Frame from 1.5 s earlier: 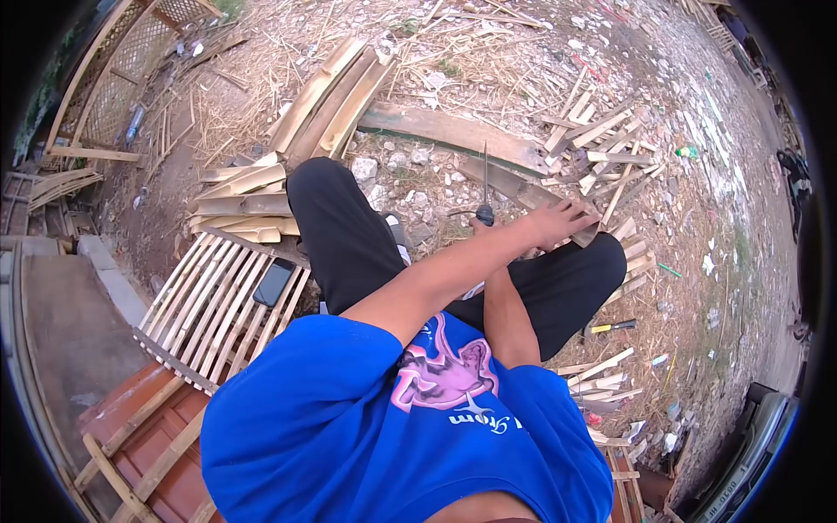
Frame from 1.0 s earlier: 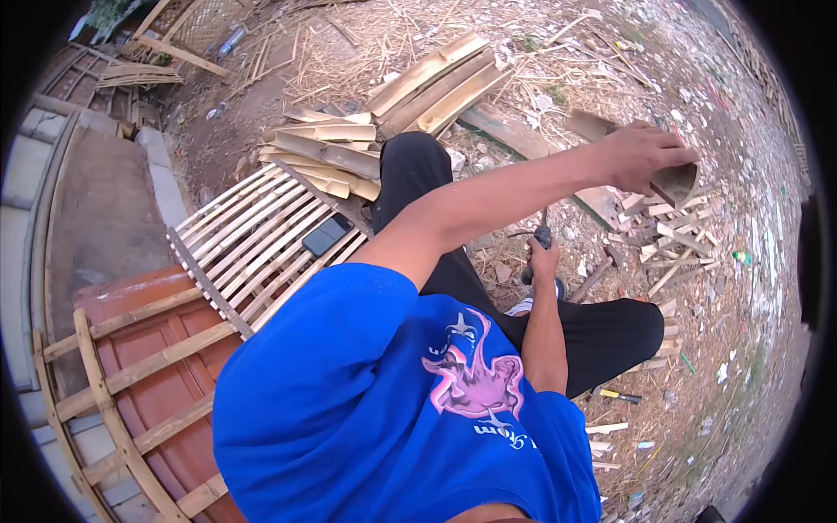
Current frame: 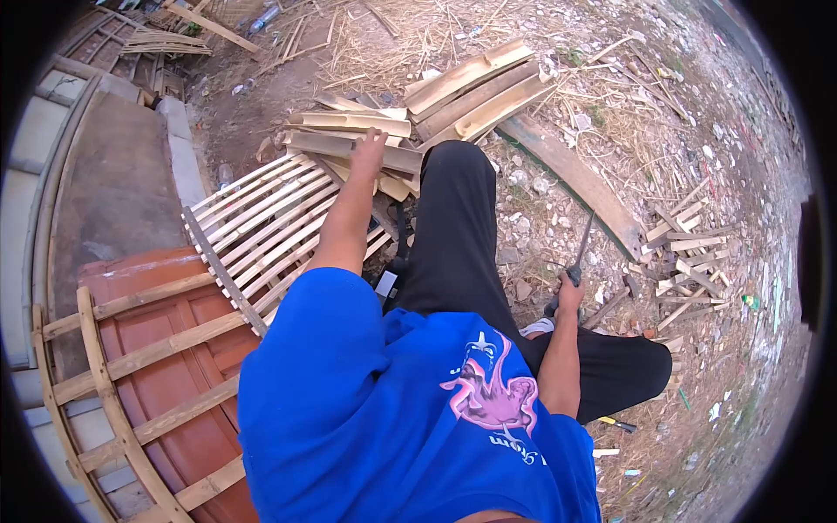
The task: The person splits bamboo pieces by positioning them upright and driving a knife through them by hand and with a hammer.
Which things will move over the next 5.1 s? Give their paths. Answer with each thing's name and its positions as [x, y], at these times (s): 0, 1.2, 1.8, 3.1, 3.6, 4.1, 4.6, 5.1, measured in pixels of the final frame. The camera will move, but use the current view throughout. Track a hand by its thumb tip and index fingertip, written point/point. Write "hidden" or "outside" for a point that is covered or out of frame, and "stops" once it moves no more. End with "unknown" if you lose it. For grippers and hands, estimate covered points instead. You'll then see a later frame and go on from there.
long knife with black handle: [579, 258] [575, 258] [574, 259] [637, 227] [631, 226] [627, 228] [627, 230] [643, 236]
wide curved bamboo section: [504, 106] [499, 108] [509, 76] [611, 150] [603, 134] [595, 126] [579, 132] [645, 133]
left hand: [371, 161]/[387, 133] [451, 146]/[446, 143] [491, 82]/[489, 76] [635, 150]/[665, 156] [641, 117]/[657, 96] [635, 82]/[625, 46] [604, 113]/[592, 95] [683, 122]/[672, 103]
right hand: [562, 273]/[567, 274] [549, 287]/[557, 284] [548, 286]/[553, 287] [597, 253]/[608, 250] [593, 256]/[603, 251] [591, 254]/[603, 250] [591, 255]/[601, 250] [602, 259]/[613, 256]

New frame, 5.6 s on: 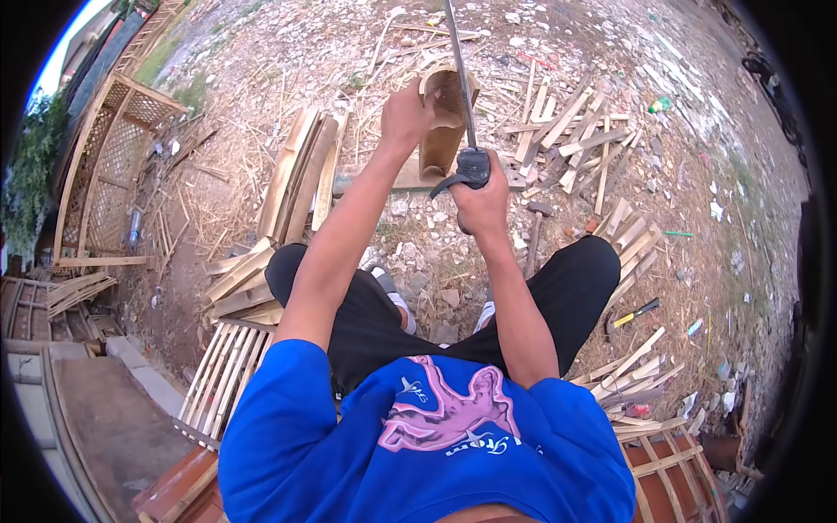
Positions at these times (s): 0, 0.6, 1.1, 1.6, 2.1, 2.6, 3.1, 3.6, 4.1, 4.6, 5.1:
long knife with black handle: [467, 111] [458, 108] [455, 105] [461, 112] [459, 113] [478, 79] [491, 113] [495, 119] [485, 119] [463, 97] [487, 104]
wide curved bamboo section: [445, 118] [445, 123] [445, 121] [455, 126] [454, 129] [456, 68] [481, 120] [480, 125] [474, 125] [455, 106] [472, 119]
left hand: [438, 93]/[420, 86] [438, 100]/[424, 87] [433, 98]/[418, 82] [441, 140]/[419, 103] [442, 128]/[431, 108] [448, 59]/[432, 39] [476, 130]/[452, 96] [463, 129]/[458, 106] [458, 131]/[452, 114] [442, 105]/[431, 88] [418, 161]/[406, 117]
right hand: [453, 175]/[465, 159] [448, 166]/[458, 151] [447, 166]/[458, 151] [446, 167]/[457, 154] [451, 175]/[459, 159] [448, 123]/[465, 110] [468, 172]/[479, 162] [479, 181]/[490, 173] [474, 187]/[481, 174] [447, 162]/[459, 147] [460, 166]/[468, 160]

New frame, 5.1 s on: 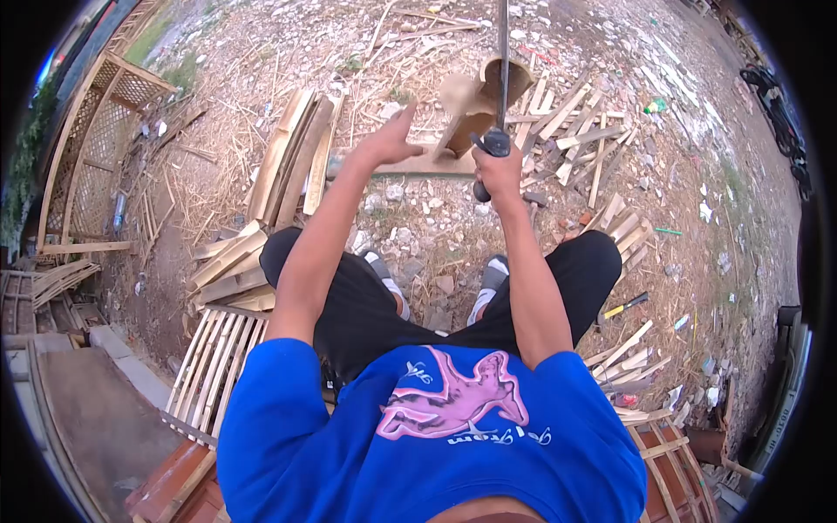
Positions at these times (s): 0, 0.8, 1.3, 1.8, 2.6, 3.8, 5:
long knife with black handle: [502, 92] [488, 91] [488, 91] [505, 66] [479, 100] [506, 102] [509, 83]
wide curved bamboo section: [487, 105] [477, 102] [477, 102] [487, 52] [477, 101] [496, 100] [502, 65]
left hand: [427, 144]/[416, 98] [464, 110]/[456, 98] [463, 115]/[455, 93] [476, 56]/[461, 35] [468, 106]/[455, 89] [479, 120]/[464, 88] [485, 84]/[473, 54]
right hand: [471, 151]/[480, 145] [486, 172]/[490, 160] [499, 176]/[501, 161] [477, 123]/[486, 111] [465, 168]/[470, 156] [482, 163]/[489, 159] [476, 135]/[487, 129]

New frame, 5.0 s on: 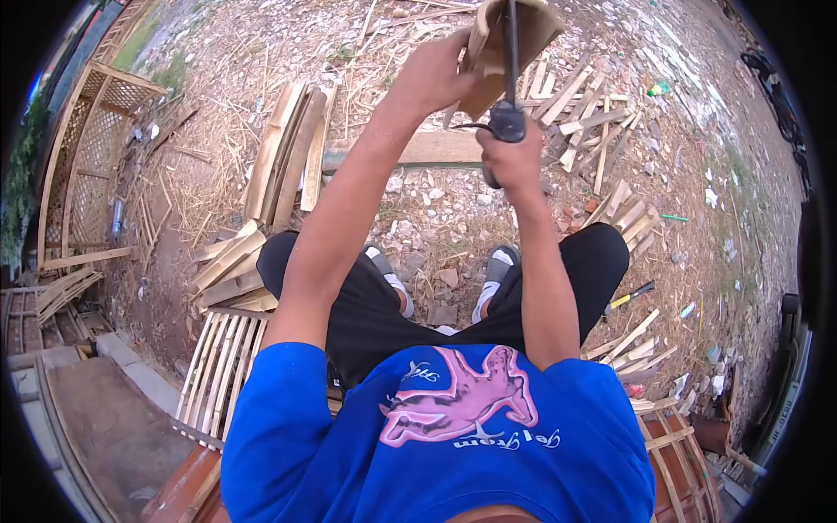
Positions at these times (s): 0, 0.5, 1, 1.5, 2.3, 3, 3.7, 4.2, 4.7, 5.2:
long knife with black handle: [511, 72] [497, 74] [529, 53] [457, 81] [507, 86] [485, 75] [473, 80] [479, 84] [468, 89] [470, 91]
wide curved bamboo section: [504, 52] [492, 78] [513, 34] [453, 79] [489, 86] [479, 66] [471, 70] [475, 75] [463, 77] [448, 97]
left hand: [486, 74]/[471, 41] [475, 105]/[462, 65] [490, 45]/[475, 16] [447, 110]/[424, 74] [430, 170]/[416, 124] [465, 82]/[455, 51] [458, 108]/[438, 72] [460, 88]/[450, 66] [449, 96]/[438, 74] [428, 109]/[424, 95]
right hand: [477, 130]/[488, 123] [477, 136]/[483, 128] [487, 115]/[499, 106] [447, 142]/[452, 130] [480, 141]/[489, 141] [462, 143]/[474, 130] [458, 141]/[464, 133] [471, 153]/[471, 141] [461, 157]/[465, 146] [492, 164]/[491, 149]

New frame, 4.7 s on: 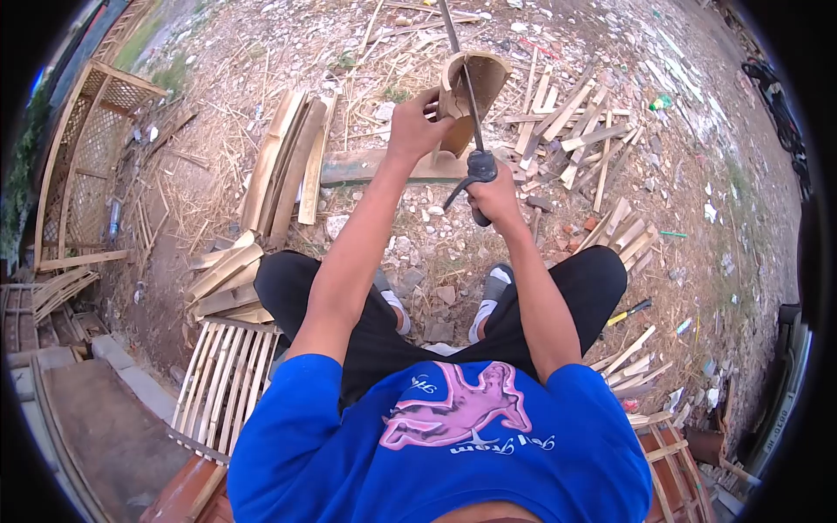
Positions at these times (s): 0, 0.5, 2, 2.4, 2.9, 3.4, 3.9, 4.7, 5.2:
long knife with black handle: [472, 111] [474, 112] [473, 133] [487, 137] [481, 126] [463, 146] [433, 154] [422, 162] [447, 197]
wide curved bamboo section: [468, 98] [452, 118] [479, 109] [452, 127] [430, 122] [248, 127] [172, 258] [199, 296] [199, 296]
narrow tan bamboo slat: hidden hidden hidden [481, 120] [481, 120] [481, 120] [481, 120] [481, 120] [441, 157]
left hand: [453, 118]/[442, 93] [431, 130]/[427, 115] [481, 99]/[453, 76] [448, 111]/[433, 112] [426, 100]/[410, 103] [199, 111]/[195, 111] [146, 303]/[151, 307] [229, 233]/[215, 227] [462, 172]/[451, 120]
right hand: [463, 182]/[468, 170] [495, 189]/[494, 173] [452, 188]/[459, 177] [502, 210]/[500, 201] [484, 198]/[489, 190] [471, 215]/[474, 205] [454, 225]/[461, 217] [443, 234]/[450, 223] [456, 237]/[458, 222]

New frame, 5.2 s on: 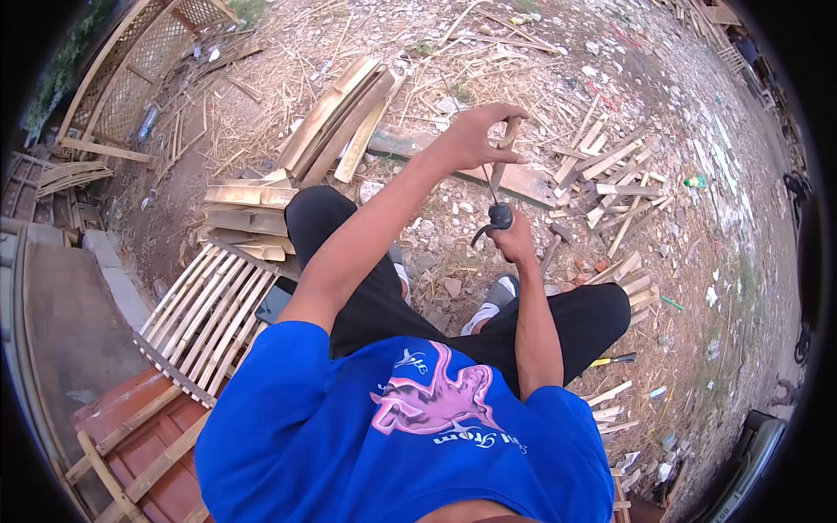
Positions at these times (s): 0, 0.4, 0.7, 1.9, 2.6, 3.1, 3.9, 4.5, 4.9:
long knife with black handle: [492, 190] [481, 232] [487, 243] [484, 250] hidden hidden hidden [476, 231] [489, 209]
narrow tan bamboo slat: [505, 148] [381, 70] [102, 201] [249, 196] stops
left hand: [522, 163]/[526, 118] [337, 3]/outside [140, 128]/[107, 146] [291, 314]/[267, 292] [284, 319]/[258, 295] [284, 317]/[260, 293] [285, 318]/[263, 293] [298, 296]/[284, 282] [283, 173]/[276, 159]
right hand: [488, 227]/[494, 214] [490, 265]/[500, 260] [488, 266]/[500, 261] [486, 277]/[494, 271] unknown

